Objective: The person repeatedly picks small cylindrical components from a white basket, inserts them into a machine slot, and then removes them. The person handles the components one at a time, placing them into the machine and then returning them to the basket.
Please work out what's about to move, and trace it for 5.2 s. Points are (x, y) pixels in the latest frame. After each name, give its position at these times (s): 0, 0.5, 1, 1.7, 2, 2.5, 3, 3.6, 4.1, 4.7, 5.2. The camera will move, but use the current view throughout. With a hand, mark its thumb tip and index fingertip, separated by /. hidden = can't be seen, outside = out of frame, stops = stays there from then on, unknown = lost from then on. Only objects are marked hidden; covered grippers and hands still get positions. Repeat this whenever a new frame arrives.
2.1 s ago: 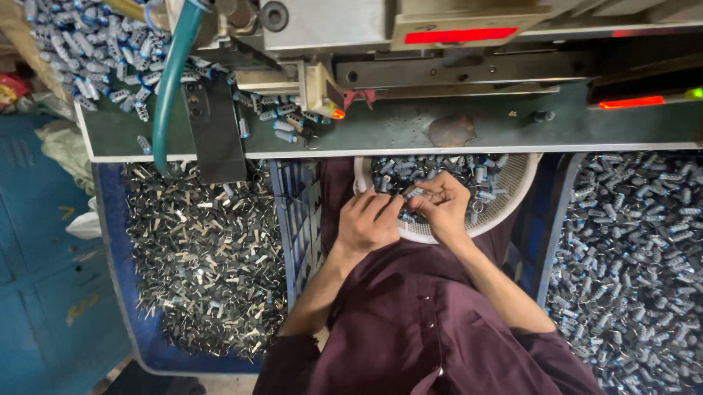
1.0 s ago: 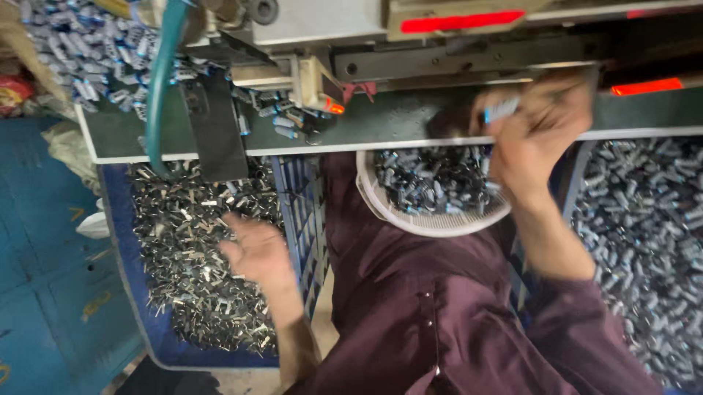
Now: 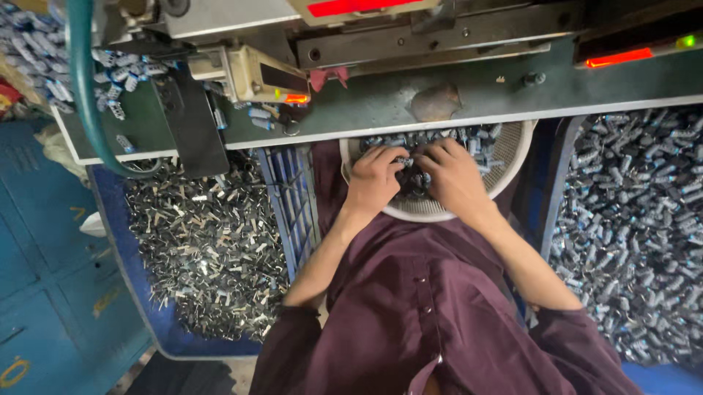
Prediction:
small blue-grey cylindrical component: hidden hidden (420, 165) (421, 173) (438, 140) outside hidden hidden hidden hidden hidden
small blue-grey cylindrical component: hidden hidden hidden hidden hidden hidden (402, 170) (413, 159) outside hidden hidden
small blue-grey cylindrical component: hidden hidden hidden hidden hidden hidden hidden hidden hidden (412, 176) (425, 169)
bunch of black metal clips: hidden hidden hidden hidden (363, 192) (360, 177) (366, 196) hidden hidden hidden hidden
left hand: (398, 163)/(404, 153) (405, 174)/(407, 162) (414, 173)/(416, 155) (400, 193)/(409, 172) (367, 184)/(372, 176) (381, 178)/(376, 168) (388, 179)/(382, 177) (264, 241)/(265, 225) (402, 170)/(401, 167) (410, 182)/(404, 170) (412, 177)/(408, 171)
right hand: (434, 173)/(418, 156) (424, 178)/(422, 164) (430, 170)/(436, 160) (422, 171)/(434, 160) (435, 144)/(457, 124) outside (406, 167)/(416, 151) (417, 157)/(429, 153) outside (422, 175)/(421, 166) (433, 170)/(446, 162)

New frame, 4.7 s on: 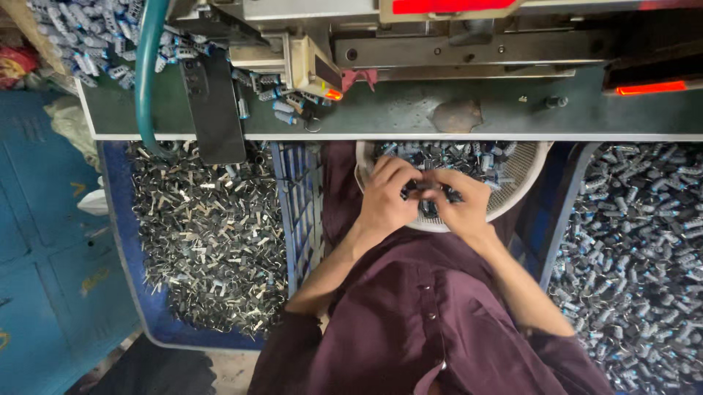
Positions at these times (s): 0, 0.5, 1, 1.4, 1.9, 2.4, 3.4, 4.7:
small blue-grey cylindrical component: (424, 185) (438, 180) (492, 101) (476, 17) hidden hidden hidden hidden
small blue-grey cylindrical component: hidden hidden hidden hidden (409, 188) (421, 181) (479, 16) hidden
bunch of black metal clips: hidden (402, 191) (380, 190) (381, 194) (382, 194) (383, 198) hidden hidden
left hand: (421, 191)/(418, 178) (425, 186)/(422, 180) (391, 179)/(401, 188) (394, 188)/(402, 202) (406, 191)/(399, 179) (399, 198)/(395, 191) (440, 177)/(438, 177) (453, 179)/(461, 164)
right hand: (433, 185)/(434, 176) (444, 181)/(458, 175) (487, 97)/(522, 96) (511, 21)/(486, 22) (416, 191)/(415, 181) (423, 181)/(436, 170) (497, 12)/(499, 17) (465, 174)/(467, 165)

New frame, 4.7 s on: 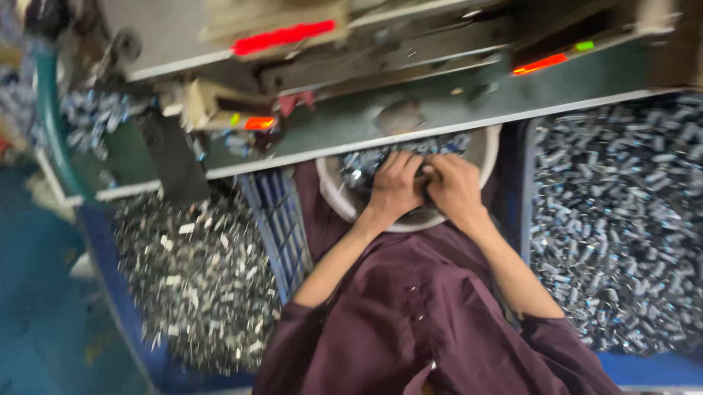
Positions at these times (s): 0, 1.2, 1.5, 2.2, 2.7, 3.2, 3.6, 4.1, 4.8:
small blue-grey cylindrical component: hidden hidden hidden hidden hidden (374, 184) (371, 182) (369, 182) (341, 29)
bunch of black metal clips: hidden (357, 175) (352, 176) (343, 177) (363, 186) (348, 190) (344, 187) (339, 195) (354, 201)
left hand: (419, 177)/(422, 162) (350, 170)/(356, 168) (348, 165)/(352, 165) (351, 166)/(354, 166) (375, 181)/(372, 173) (363, 190)/(364, 181) (359, 185)/(352, 173) (357, 189)/(342, 176) (344, 188)/(346, 192)
right hand: (430, 170)/(429, 161) (438, 109)/(459, 98) (403, 19)/(397, 24) (382, 203)/(380, 181) (398, 190)/(386, 180) (389, 185)/(381, 179) (381, 185)/(379, 182) (380, 181)/(377, 180) (351, 62)/(351, 26)

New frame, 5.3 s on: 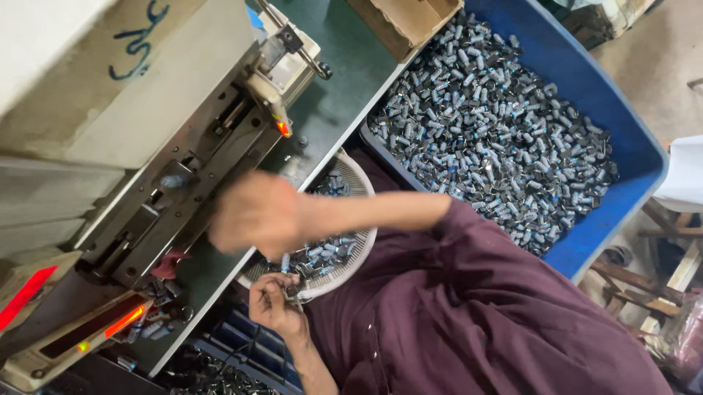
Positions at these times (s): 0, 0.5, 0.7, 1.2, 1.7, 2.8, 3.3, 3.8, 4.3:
small blue-grey cylindrical component: hidden (281, 273) (280, 265) (270, 201) (193, 165) hidden hidden hidden hidden
small blue-grey cylindrical component: hidden hidden hidden hidden hidden (303, 244) (313, 209) hidden hidden
bunch of black metal clips: (285, 292) (269, 292) (275, 295) hidden hidden hidden hidden hidden hidden
left hand: (269, 283)/(278, 285) (278, 280)/(273, 274) (281, 277)/(277, 272) (240, 365)/(246, 353) (294, 263)/(290, 260) (302, 255)/(290, 254) (298, 253)/(292, 254) (289, 248)/(280, 250) (288, 254)/(280, 254)
right hand: (243, 249)/(231, 244) (289, 271)/(280, 273) (287, 266)/(278, 257) (275, 190)/(277, 187) (204, 145)/(200, 155) (311, 232)/(304, 229) (307, 212)/(313, 198) (251, 152)/(245, 144) (305, 223)/(295, 219)

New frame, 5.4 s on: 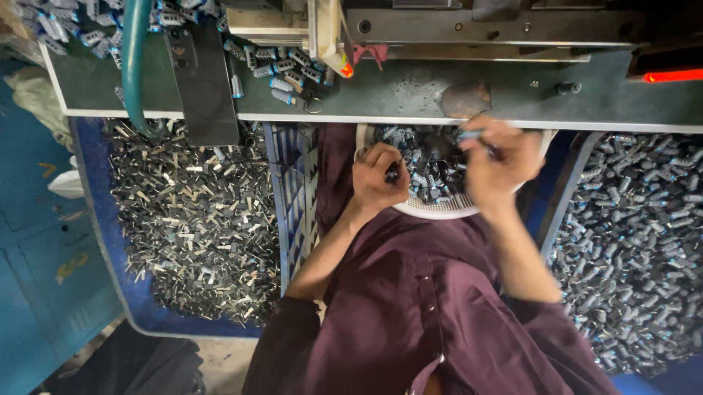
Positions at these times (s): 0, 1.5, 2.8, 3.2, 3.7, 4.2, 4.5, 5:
small blue-grey cylindrical component: hidden hidden hidden hidden hidden (401, 151) (411, 142) outside
bunch of black metal clips: (392, 172) (399, 166) (385, 156) (380, 156) (373, 153) (382, 164) (377, 167) (387, 166)
left hand: (400, 166)/(397, 161) (409, 161)/(408, 149) (399, 148)/(401, 139) (393, 147)/(393, 140) (389, 145)/(388, 140) (402, 160)/(396, 153) (389, 163)/(390, 158) (400, 164)/(401, 147)
right hand: (478, 131)/(501, 133) (438, 158)/(430, 145) (511, 2)/(512, 3) (498, 72)/(491, 56) (409, 164)/(406, 150) (400, 156)/(406, 141) (403, 147)/(419, 141) (445, 28)/outside

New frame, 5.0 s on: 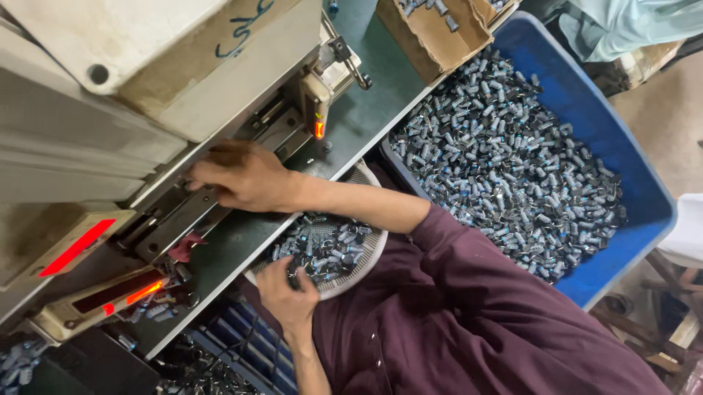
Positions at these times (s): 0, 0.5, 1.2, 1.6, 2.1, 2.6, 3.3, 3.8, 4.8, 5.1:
small blue-grey cylindrical component: hidden hidden (303, 257) (303, 235) hidden hidden hidden hidden hidden hidden
small blue-grey cylindrical component: hidden hidden hidden hidden hidden hidden (299, 259) (262, 172) hidden hidden
bunch of black metal clips: (293, 279) (292, 278) (289, 277) (287, 269) (289, 272) (290, 273) (294, 273) (290, 274) (275, 278) (294, 280)
left hand: (301, 268)/(290, 258) (303, 269)/(297, 265) (299, 266)/(292, 258) (296, 264)/(291, 260) (289, 264)/(286, 261) (292, 265)/(288, 262) (300, 263)/(292, 255) (294, 262)/(291, 260) (283, 265)/(280, 261) (300, 274)/(289, 264)
right hand: (225, 188)/(202, 176) (236, 181)/(205, 167) (312, 253)/(301, 254) (306, 231)/(297, 229) (239, 174)/(216, 169) (300, 241)/(286, 240) (309, 252)/(298, 250) (281, 173)/(272, 168) (312, 249)/(300, 250) (316, 249)/(307, 250)

